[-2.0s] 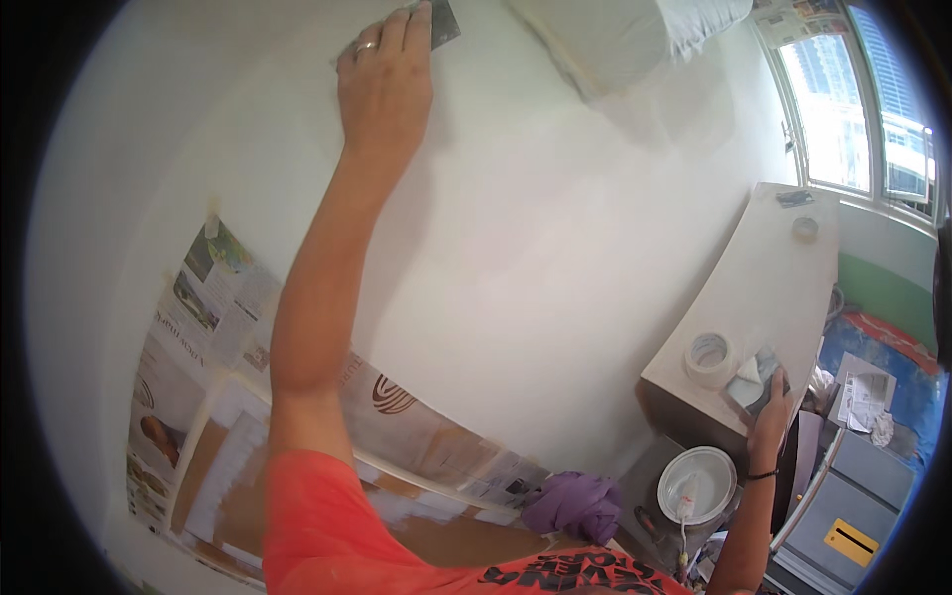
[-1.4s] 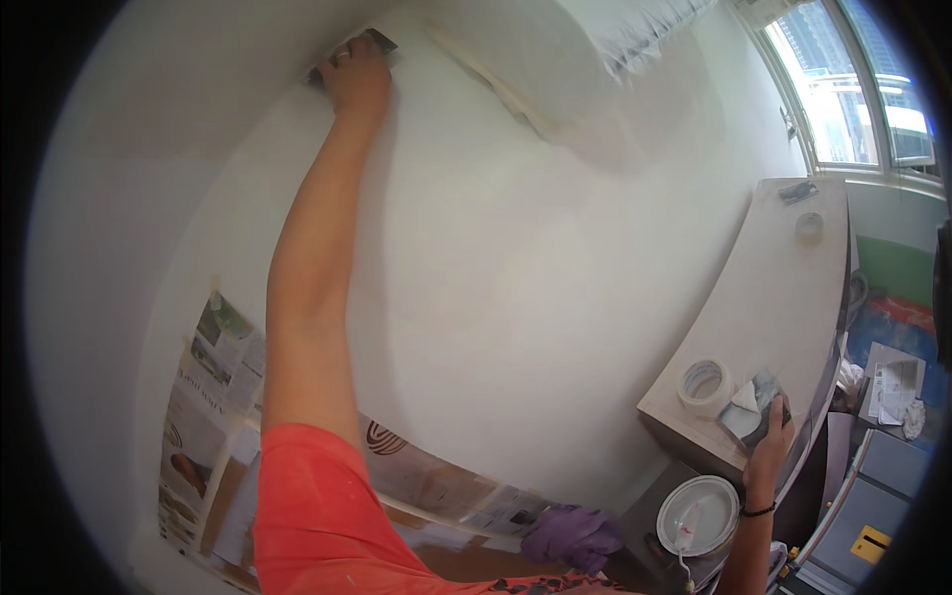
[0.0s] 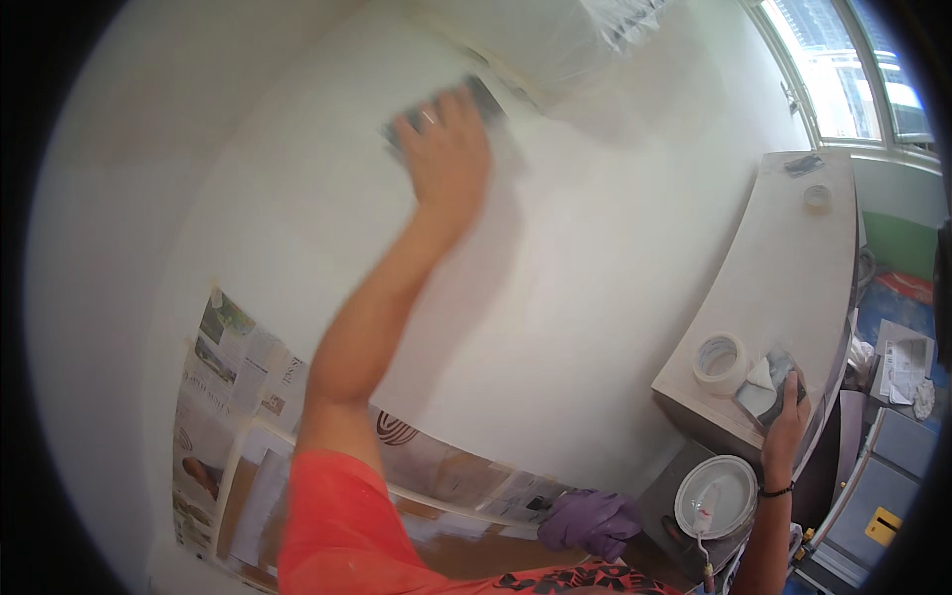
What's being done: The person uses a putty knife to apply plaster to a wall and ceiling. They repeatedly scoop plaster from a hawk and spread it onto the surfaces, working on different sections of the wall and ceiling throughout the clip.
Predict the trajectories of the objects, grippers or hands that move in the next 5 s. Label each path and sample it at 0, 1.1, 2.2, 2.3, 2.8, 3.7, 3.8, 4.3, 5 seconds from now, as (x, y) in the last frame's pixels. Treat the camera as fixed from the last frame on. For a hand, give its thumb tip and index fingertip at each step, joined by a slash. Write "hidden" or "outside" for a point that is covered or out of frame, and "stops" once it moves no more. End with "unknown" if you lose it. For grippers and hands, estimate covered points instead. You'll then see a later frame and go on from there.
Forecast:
metal putty scraper blade: (445, 118) (523, 266) (528, 322) (541, 335) (597, 487) (339, 260) (310, 206) (355, 38) (382, 36)
metal blade with plaster lump: (769, 388) (770, 386) (774, 389) (775, 385) (645, 445) (769, 386) (769, 382) (767, 379) (765, 387)
left hand: (458, 127)/(457, 88) (519, 268)/(528, 226) (536, 328)/(539, 285) (540, 361)/(546, 316) (581, 513)/(587, 507) (369, 301)/(360, 275) (339, 251)/(325, 225) (366, 47)/(367, 17) (396, 41)/(396, 16)
right hand: (796, 376)/(786, 364) (795, 378)/(790, 368) (801, 378)/(791, 372) (800, 375)/(793, 370) (669, 451)/(645, 442) (799, 378)/(789, 364) (799, 373)/(789, 361) (793, 366)/(783, 354) (793, 376)/(782, 366)

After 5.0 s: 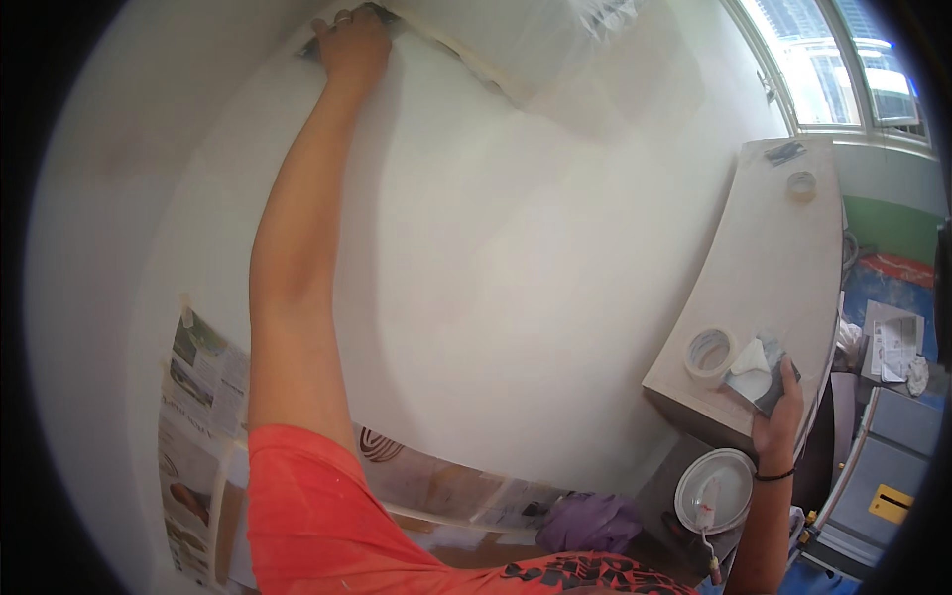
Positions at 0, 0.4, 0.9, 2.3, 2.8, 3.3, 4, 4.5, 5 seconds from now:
metal putty scraper blade: (348, 31) (397, 60) (346, 162) (445, 556) (411, 582) outside outside (379, 587) (467, 555)
metal blade with plaster lump: (760, 372) (760, 366) (761, 365) (489, 513) (503, 547) (434, 564) (393, 565) outside (507, 562)
left hand: (363, 35)/(362, 10) (417, 67)/(416, 40) (309, 228)/(330, 143) (438, 561)/(441, 546) (405, 586)/(394, 565) outside/(384, 593) outside (362, 593)/(371, 576) (460, 569)/(464, 558)
right hand: (789, 359)/(777, 349) (791, 352)/(777, 342) (791, 347)/(776, 336) (496, 533)/(501, 492) (504, 533)/(496, 530) (430, 552)/(428, 550) (394, 547)/(389, 543) (419, 594)/(432, 594) (523, 554)/(518, 541)

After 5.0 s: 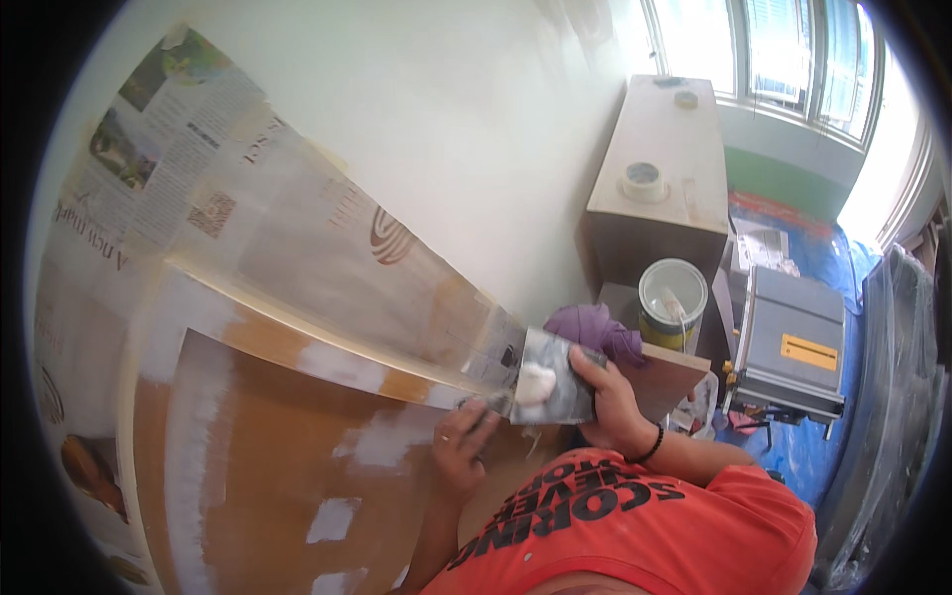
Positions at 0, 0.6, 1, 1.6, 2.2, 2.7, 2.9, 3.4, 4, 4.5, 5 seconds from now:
metal putty scraper blade: (488, 412) (475, 451) (478, 489) (498, 434) (532, 328) (629, 250) (631, 249) (618, 29) (539, 0) (532, 3) (562, 31)
metal blade with plaster lump: (555, 379) (523, 390) (560, 354) (587, 346) (656, 232) (648, 195) (669, 168) (698, 188) stops
left hand: (483, 439)/(489, 414) (468, 412)/(469, 396) (482, 466)/(487, 473) (510, 520)/(505, 519) (531, 346)/(513, 319) (621, 276)/(639, 234) (622, 267)/(625, 235) (603, 56)/(617, 28) (549, 11)/outside (541, 12)/outside (573, 41)/(575, 23)
right hand: (576, 351)/(552, 351) (536, 351)/(512, 360) (573, 326)/(552, 334) (598, 317)/(578, 325) (690, 214)/(658, 204) (685, 190)/(654, 175) (714, 157)/(688, 144) (725, 177)/(708, 175) (718, 177)/(698, 177) stops

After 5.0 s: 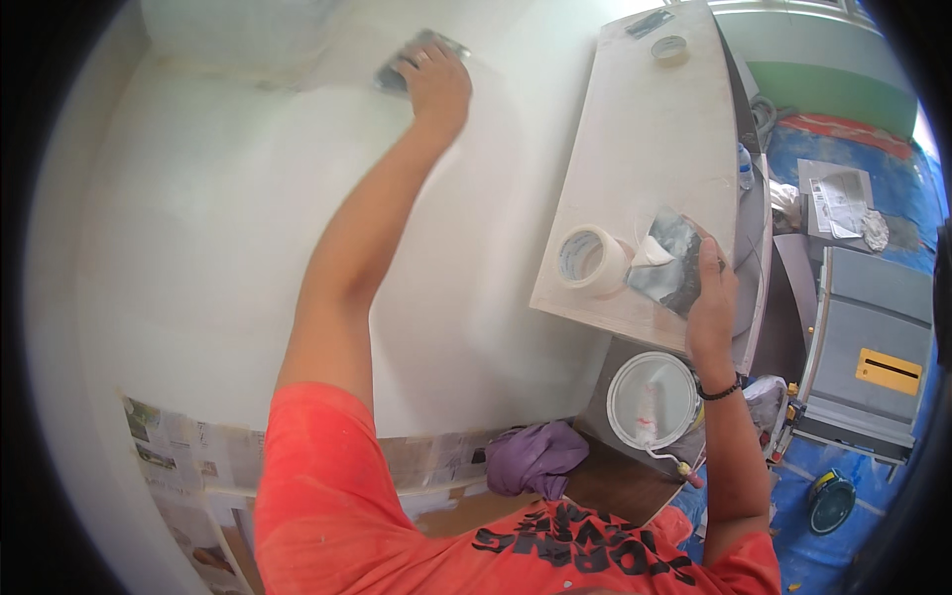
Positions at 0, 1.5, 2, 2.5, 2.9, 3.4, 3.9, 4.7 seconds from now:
metal putty scraper blade: (421, 61) (335, 81) (364, 89) (493, 151) (455, 431) (490, 499) (501, 542) outside
metal blade with plaster lump: (668, 263) (668, 260) (673, 261) (669, 255) (629, 325) (587, 542) outside outside
left hand: (444, 63)/(432, 39) (362, 81)/(341, 53) (389, 85)/(369, 61) (502, 174)/(499, 132) (472, 439)/(444, 441) (467, 485)/(485, 512) (468, 526)/(483, 506) outside
right hand: (710, 241)/(684, 227) (713, 238)/(687, 226) (714, 241)/(688, 223) (710, 236)/(690, 222) (679, 305)/(649, 287) (622, 553)/(590, 506) outside unknown

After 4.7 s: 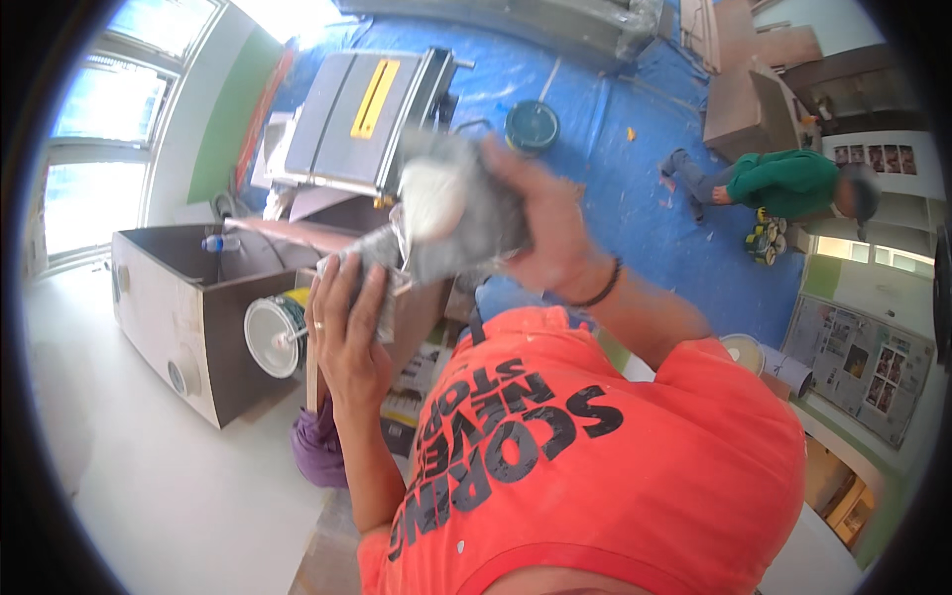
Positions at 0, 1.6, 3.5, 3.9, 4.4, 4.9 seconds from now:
metal putty scraper blade: (364, 271) (462, 319) (510, 228) (529, 226) (533, 247) (531, 257)
metal blade with plaster lump: (454, 205) (593, 225) (634, 222) (634, 227) (621, 229) (560, 231)
left hand: (370, 305)/(366, 272) (448, 330)/(435, 328) (502, 227)/(493, 220) (525, 231)/(530, 224) (536, 259)/(538, 245) (537, 265)/(529, 255)
right hand: (496, 137)/(449, 149) (601, 213)/(590, 211) (638, 210)/(631, 211) (640, 217)/(633, 218) (626, 219)/(620, 220) (563, 218)/(556, 220)

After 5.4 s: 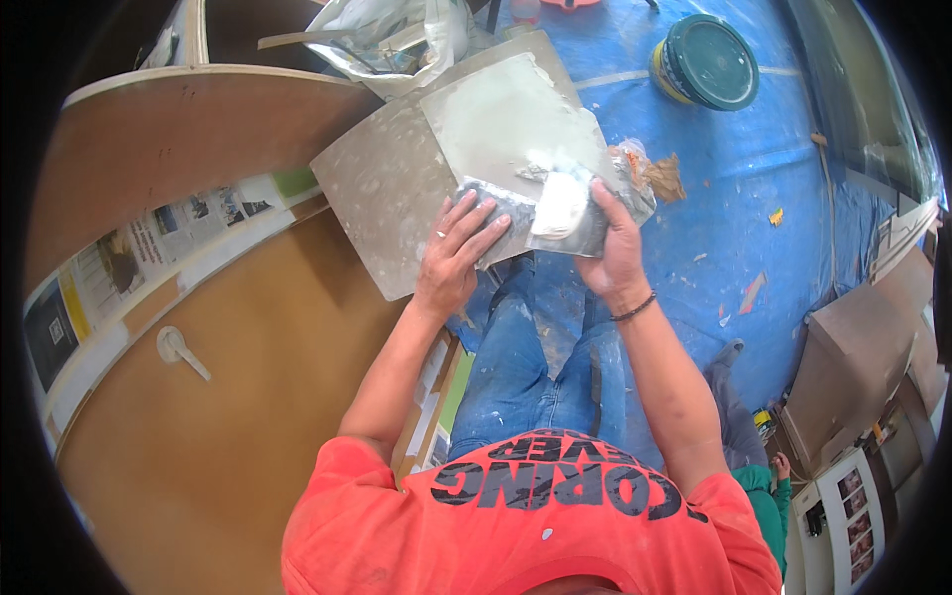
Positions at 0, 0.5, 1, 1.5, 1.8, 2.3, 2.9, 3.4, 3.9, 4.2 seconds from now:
metal putty scraper blade: (494, 220) (502, 190) (505, 197) (519, 237) (671, 261) (879, 307) (936, 333) hidden hidden hidden
metal blade with plaster lump: (568, 213) (584, 159) (580, 158) (641, 184) (786, 236) (910, 297) (933, 336) hidden hidden hidden
small wooden table with plaster mixing board: (454, 164) (454, 164) (482, 171) (513, 187) (700, 188) (884, 280) hidden hidden hidden hidden
left hand: (479, 240)/(500, 218) (427, 212)/(410, 212) (336, 219)/(352, 223) (317, 233)/(336, 228) (496, 146)/(486, 147) (808, 221)/(751, 186) unknown
right hand: (598, 183)/(574, 166) (594, 144)/(594, 146) (613, 135)/(610, 151) (680, 163)/(654, 183) (832, 224)/(782, 219) (924, 303)/(909, 293) unknown

